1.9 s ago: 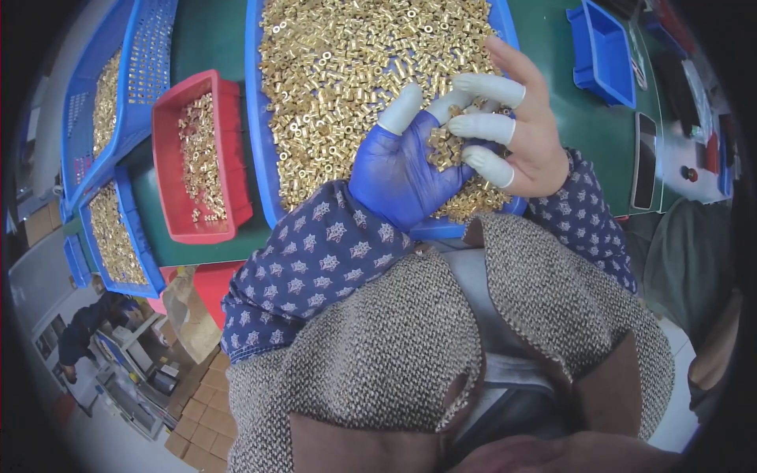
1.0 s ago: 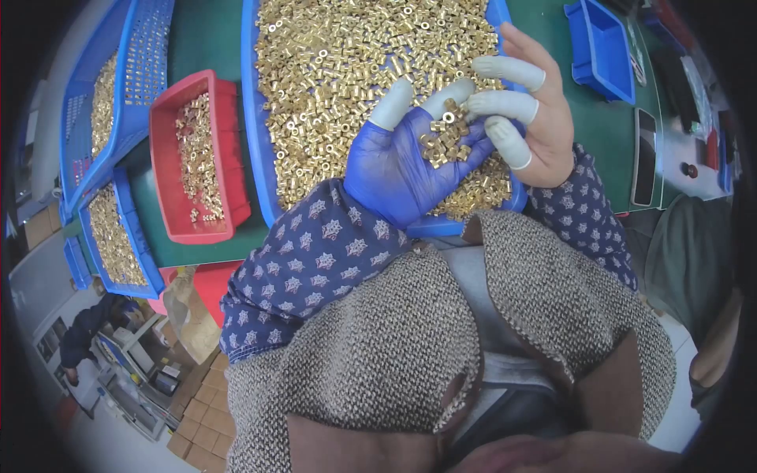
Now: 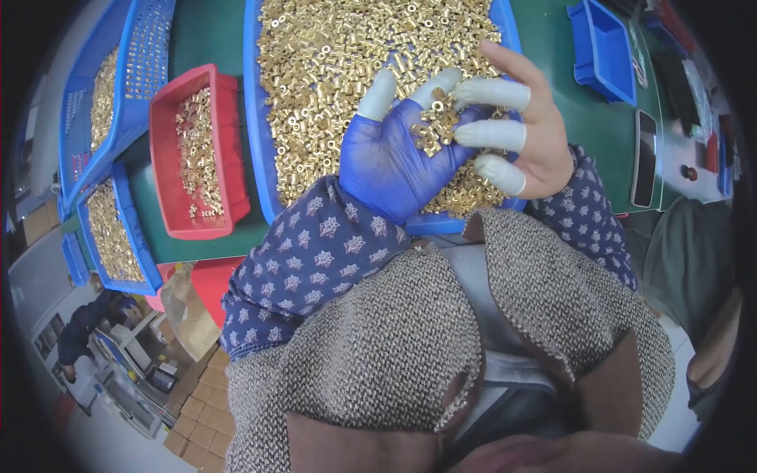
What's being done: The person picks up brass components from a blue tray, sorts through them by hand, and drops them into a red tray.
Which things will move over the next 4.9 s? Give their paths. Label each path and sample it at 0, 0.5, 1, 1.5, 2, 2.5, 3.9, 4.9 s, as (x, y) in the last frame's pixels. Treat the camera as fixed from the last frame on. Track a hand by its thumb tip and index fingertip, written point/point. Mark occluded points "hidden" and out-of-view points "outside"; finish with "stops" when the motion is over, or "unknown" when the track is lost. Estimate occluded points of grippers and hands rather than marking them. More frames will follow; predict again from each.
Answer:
left hand: (382, 77)/(460, 75) (385, 79)/(465, 72) (388, 85)/(462, 69) (388, 83)/(466, 67) (383, 76)/(465, 66) (385, 74)/(465, 73) (475, 191)/(510, 153) (460, 218)/(487, 200)
right hand: (488, 159)/(460, 136) (465, 179)/(448, 150) (471, 176)/(458, 146) (471, 177)/(463, 151) (474, 179)/(459, 149) (469, 162)/(453, 130) (567, 70)/(548, 49) (543, 75)/(527, 59)

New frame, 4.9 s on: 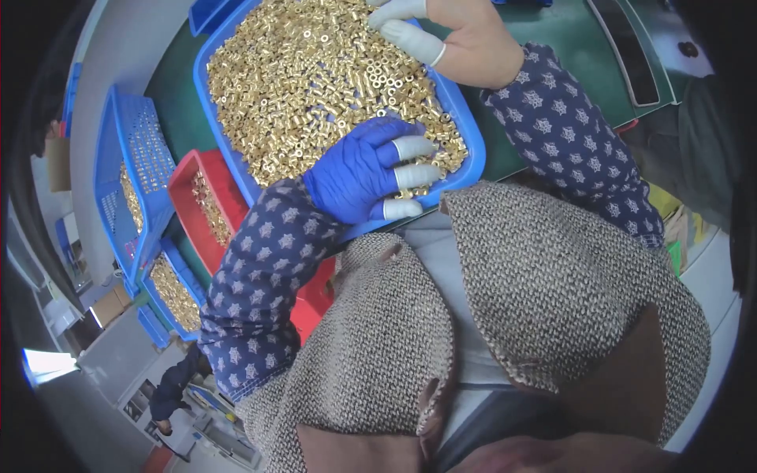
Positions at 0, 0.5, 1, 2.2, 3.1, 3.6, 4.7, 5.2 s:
handful of brass components: hidden (344, 150) (301, 121) (307, 126) (343, 126) (351, 131) (360, 133) (364, 135)
left hand: (410, 197)/(433, 168) (376, 149)/(384, 136) (313, 99)/(323, 94) (265, 119)/(290, 76) (314, 105)/(344, 81) (340, 116)/(349, 90) (345, 115)/(363, 88) (326, 107)/(366, 91)
right hand: (384, 30)/(370, 27) (385, 38)/(376, 35) (382, 41)/(372, 32) (373, 63)/(348, 59) (360, 98)/(341, 100) (359, 105)/(326, 96) (363, 99)/(332, 85) (360, 105)/(331, 108)

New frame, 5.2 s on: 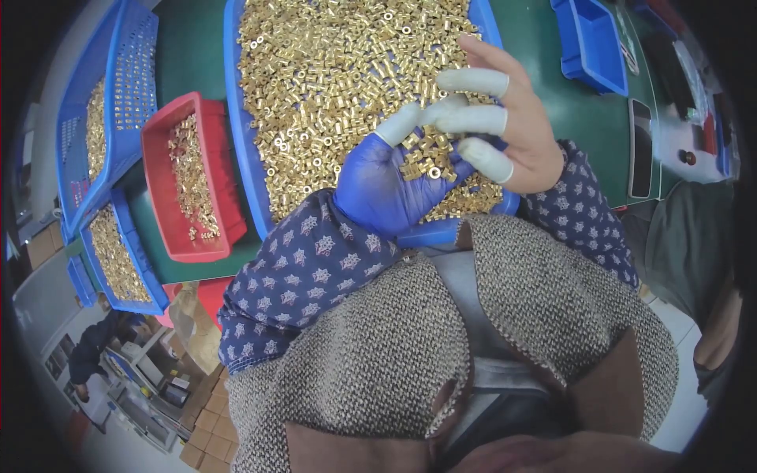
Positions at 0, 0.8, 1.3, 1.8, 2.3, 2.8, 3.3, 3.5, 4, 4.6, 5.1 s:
left hand: (409, 110)/(440, 108) (407, 110)/(441, 104) (407, 108)/(441, 108) (397, 100)/(427, 114) (403, 105)/(437, 103) (389, 101)/(438, 95) (392, 104)/(443, 97) (395, 100)/(425, 111) (396, 104)/(426, 108) (391, 106)/(432, 101) (390, 108)/(439, 96)
right hand: (471, 135)/(437, 121) (467, 141)/(442, 125) (468, 163)/(438, 138) (474, 167)/(450, 146) (455, 146)/(443, 140) (480, 128)/(460, 108) (459, 156)/(449, 134) (470, 162)/(451, 139) (463, 161)/(449, 141) (484, 155)/(441, 132) (476, 143)/(442, 120)

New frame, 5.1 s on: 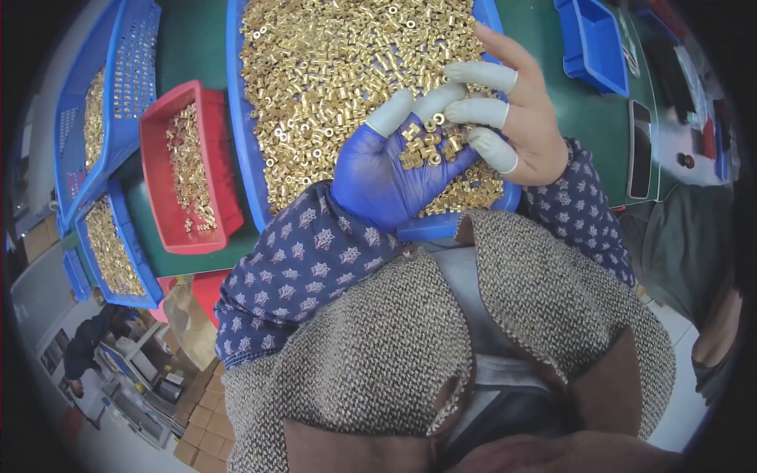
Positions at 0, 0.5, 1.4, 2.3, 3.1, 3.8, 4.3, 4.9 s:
handful of brass components: (429, 141) (429, 142) (423, 141) (430, 146) (439, 137) (160, 186) hidden hidden
left hand: (396, 98)/(444, 89) (402, 89)/(431, 110) (405, 91)/(444, 101) (407, 91)/(433, 99) (400, 92)/(444, 88) (142, 188)/(155, 150) (404, 157)/(389, 81) (405, 120)/(394, 110)
right hand: (482, 135)/(448, 111) (476, 164)/(445, 136) (465, 180)/(436, 145) (457, 209)/(423, 176) (477, 149)/(438, 102) (486, 126)/(446, 99) (532, 96)/(503, 61) (524, 95)/(498, 67)

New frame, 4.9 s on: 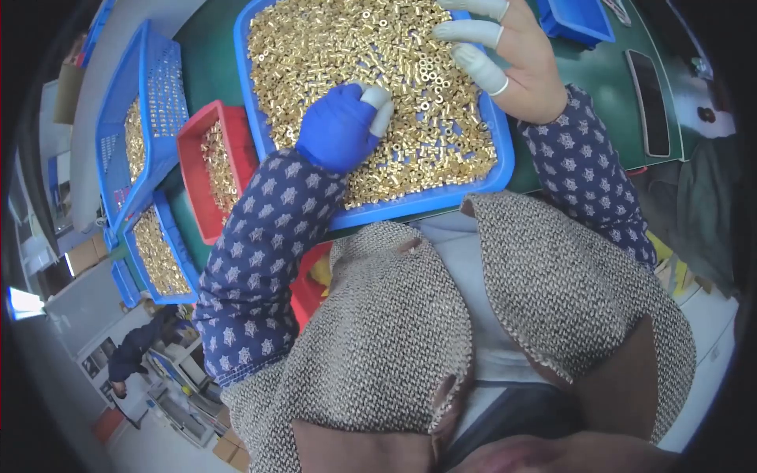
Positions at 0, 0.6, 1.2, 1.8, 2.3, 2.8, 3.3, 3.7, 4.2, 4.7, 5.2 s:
handful of brass components: (360, 118) (303, 99) (376, 102) (390, 101) (397, 105) (393, 103) (394, 105) (396, 107) (388, 103) stops
left hand: (391, 106)/(383, 99) (277, 88)/(280, 73) (334, 77)/(380, 48) (359, 68)/(389, 67) (364, 71)/(403, 63) (363, 74)/(383, 74) (358, 74)/(400, 55) (365, 72)/(412, 61) (358, 72)/(380, 74) (356, 74)/(386, 63) (355, 79)/(392, 51)
right hand: (465, 51)/(437, 34) (458, 51)/(431, 40) (438, 76)/(412, 65) (429, 85)/(407, 78) (435, 82)/(408, 74) (437, 93)/(415, 85) (439, 77)/(412, 63) (437, 68)/(410, 52) (443, 109)/(409, 95) (439, 96)/(412, 86) (428, 117)/(404, 98)

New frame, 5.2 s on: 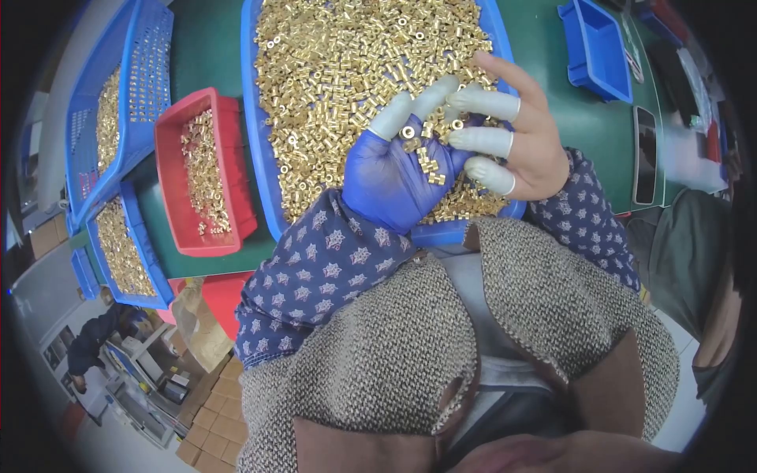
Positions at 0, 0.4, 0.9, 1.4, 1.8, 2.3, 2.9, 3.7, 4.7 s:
handful of brass components: (433, 138) (433, 139) (433, 141) (434, 140) (431, 141) (431, 145) (434, 150) (439, 145) (403, 118)
left hand: (398, 100)/(448, 81) (406, 97)/(440, 96) (405, 93)/(433, 97) (404, 92)/(426, 103) (405, 91)/(416, 111) (399, 93)/(429, 97) (412, 99)/(438, 101) (421, 103)/(456, 91) (356, 97)/(399, 75)
right hand: (479, 166)/(456, 139) (473, 158)/(450, 129) (473, 168)/(448, 144) (474, 177)/(445, 149) (463, 183)/(440, 152) (469, 185)/(445, 163) (458, 172)/(428, 141) (483, 173)/(455, 145) (497, 150)/(465, 133)

